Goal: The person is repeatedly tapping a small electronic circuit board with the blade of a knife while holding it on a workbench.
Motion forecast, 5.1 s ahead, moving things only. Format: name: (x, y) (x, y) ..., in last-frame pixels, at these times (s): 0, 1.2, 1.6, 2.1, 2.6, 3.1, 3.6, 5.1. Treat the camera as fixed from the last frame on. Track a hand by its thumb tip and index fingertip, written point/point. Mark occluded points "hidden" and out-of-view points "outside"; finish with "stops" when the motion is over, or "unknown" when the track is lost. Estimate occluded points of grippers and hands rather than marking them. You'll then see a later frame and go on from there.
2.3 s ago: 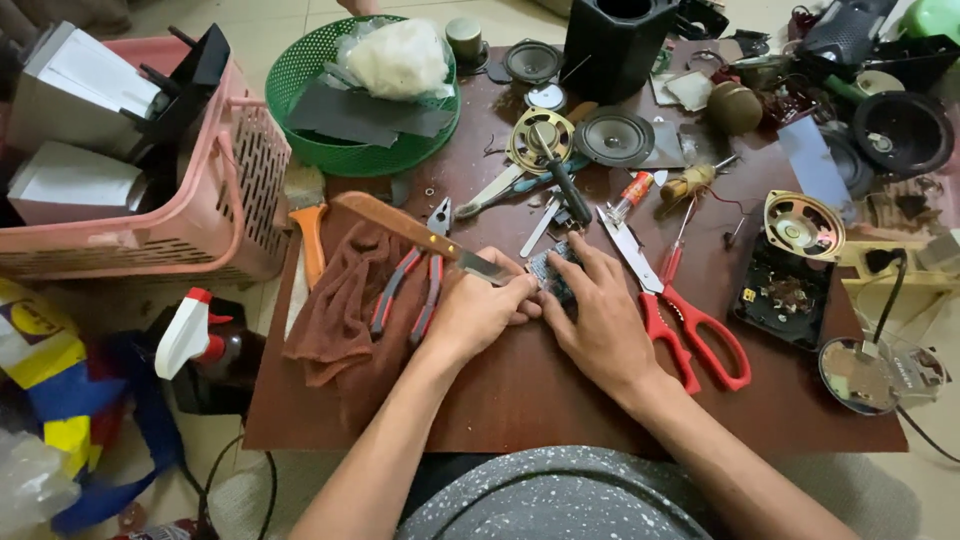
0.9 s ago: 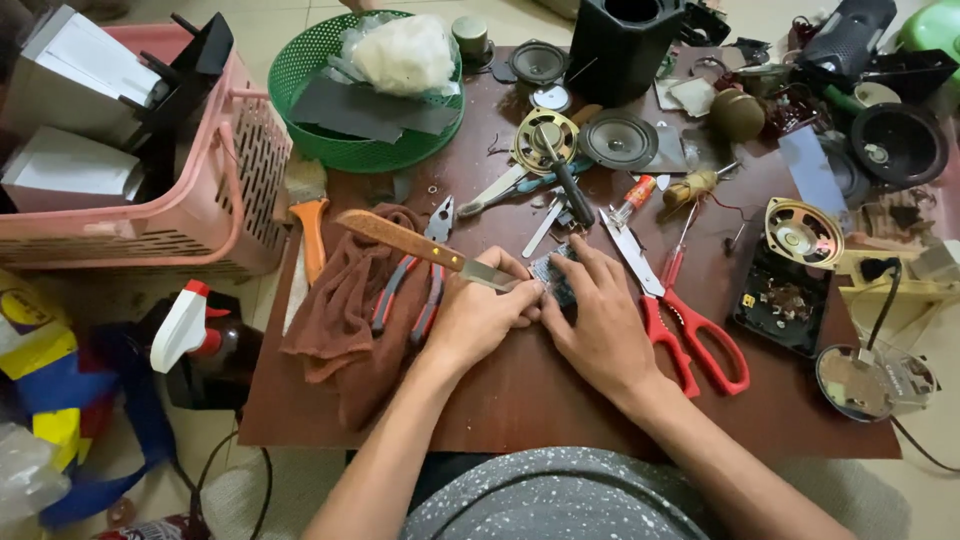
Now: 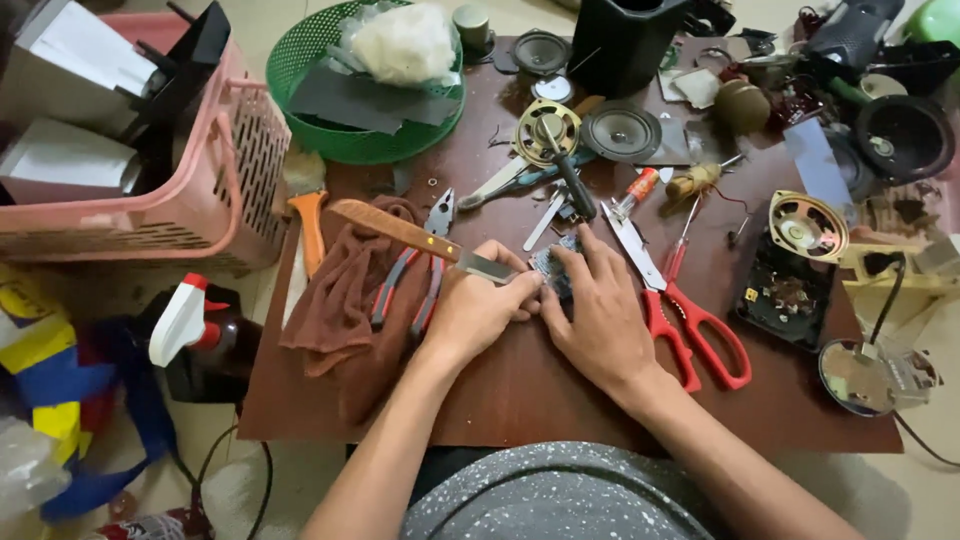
wooden-handled knife: (430, 243) (441, 237) (436, 254) (442, 241) (447, 246) (447, 243) (449, 248) (434, 240)
right hand: (546, 292)/(556, 250) (546, 295)/(565, 241) (546, 296)/(565, 242) (548, 297)/(563, 243) (548, 295)/(561, 240) (548, 294)/(563, 241) (546, 294)/(563, 241) (702, 178)/(695, 190)

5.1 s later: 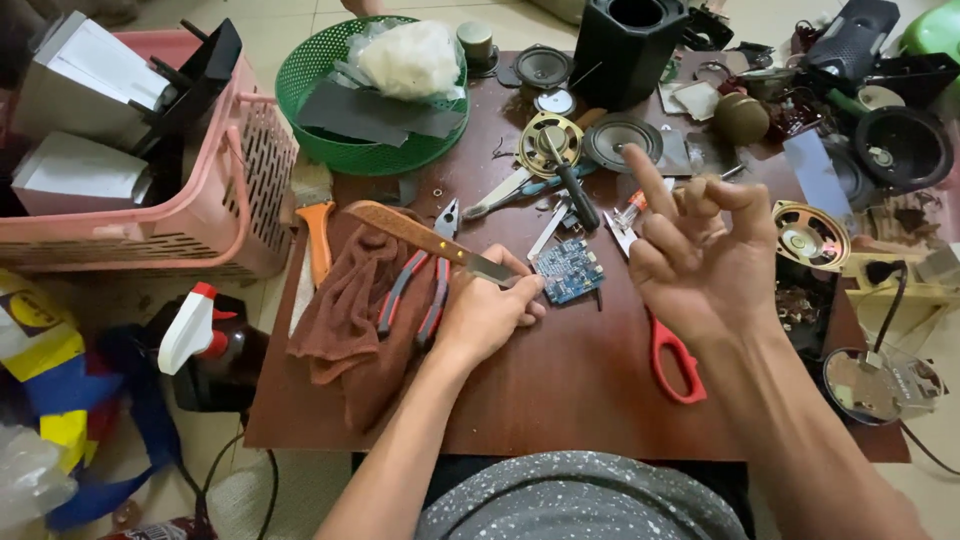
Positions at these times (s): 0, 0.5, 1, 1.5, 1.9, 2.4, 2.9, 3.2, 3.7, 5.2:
right hand: (705, 189)/(699, 200) (568, 305)/(587, 254) (548, 304)/(573, 250) (557, 311)/(573, 258) stops

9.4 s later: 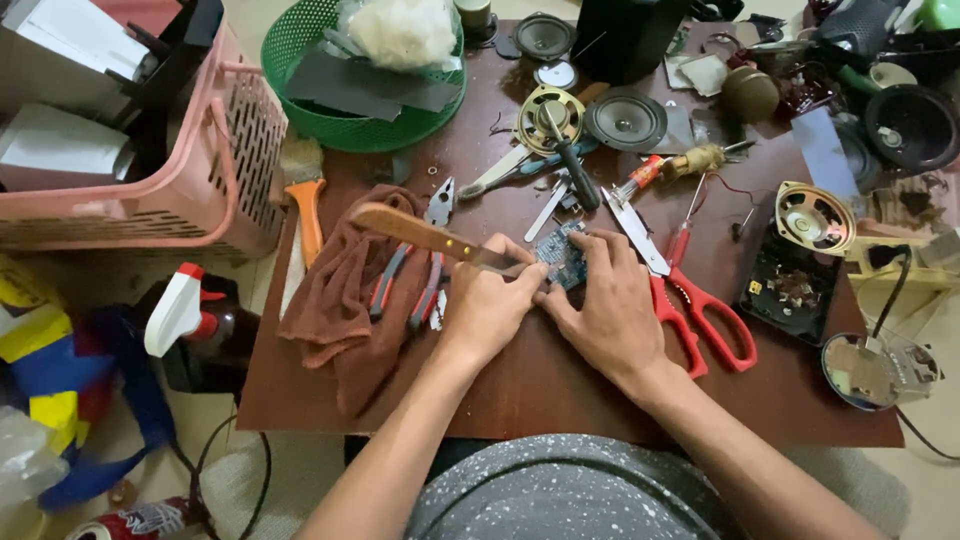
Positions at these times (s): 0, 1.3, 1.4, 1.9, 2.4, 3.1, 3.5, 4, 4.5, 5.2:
wooden-handled knife: (449, 243) (441, 251) (441, 250) (418, 258) (409, 257) (433, 224) (454, 220) (449, 218) (459, 227) (445, 232)
small blue circuit board: (566, 256) (561, 262) (560, 262) (563, 276) (564, 286) (575, 279) stops
left hand: (536, 268)/(531, 262) (541, 268)/(532, 268) (544, 269)/(534, 268) (535, 257)/(522, 258) (525, 249)/(512, 251) (557, 248)/(542, 248) (557, 248)/(544, 252) (554, 249)/(542, 251) (565, 249)/(551, 252) (568, 252)/(552, 251)
right hand: (553, 289)/(570, 235) (562, 303)/(563, 242) (565, 304)/(560, 243) (549, 291)/(582, 282) (535, 296)/(578, 264) (544, 285)/(582, 255) stops

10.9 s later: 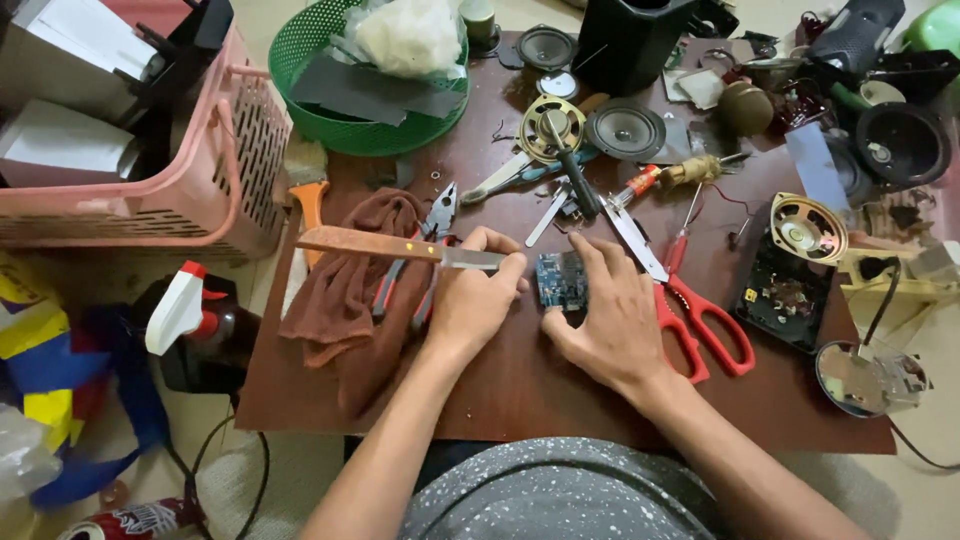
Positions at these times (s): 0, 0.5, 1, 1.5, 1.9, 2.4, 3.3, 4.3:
wooden-handled knife: (414, 249) (437, 232) (457, 210) (453, 208) (467, 201) (468, 198) (464, 200) (456, 202)
left hand: (522, 264)/(521, 258) (543, 270)/(530, 268) (544, 271)/(534, 271) (540, 266)/(534, 269) stops
right hand: (552, 317)/(570, 235) (527, 301)/(569, 262) (530, 308)/(566, 269) stops

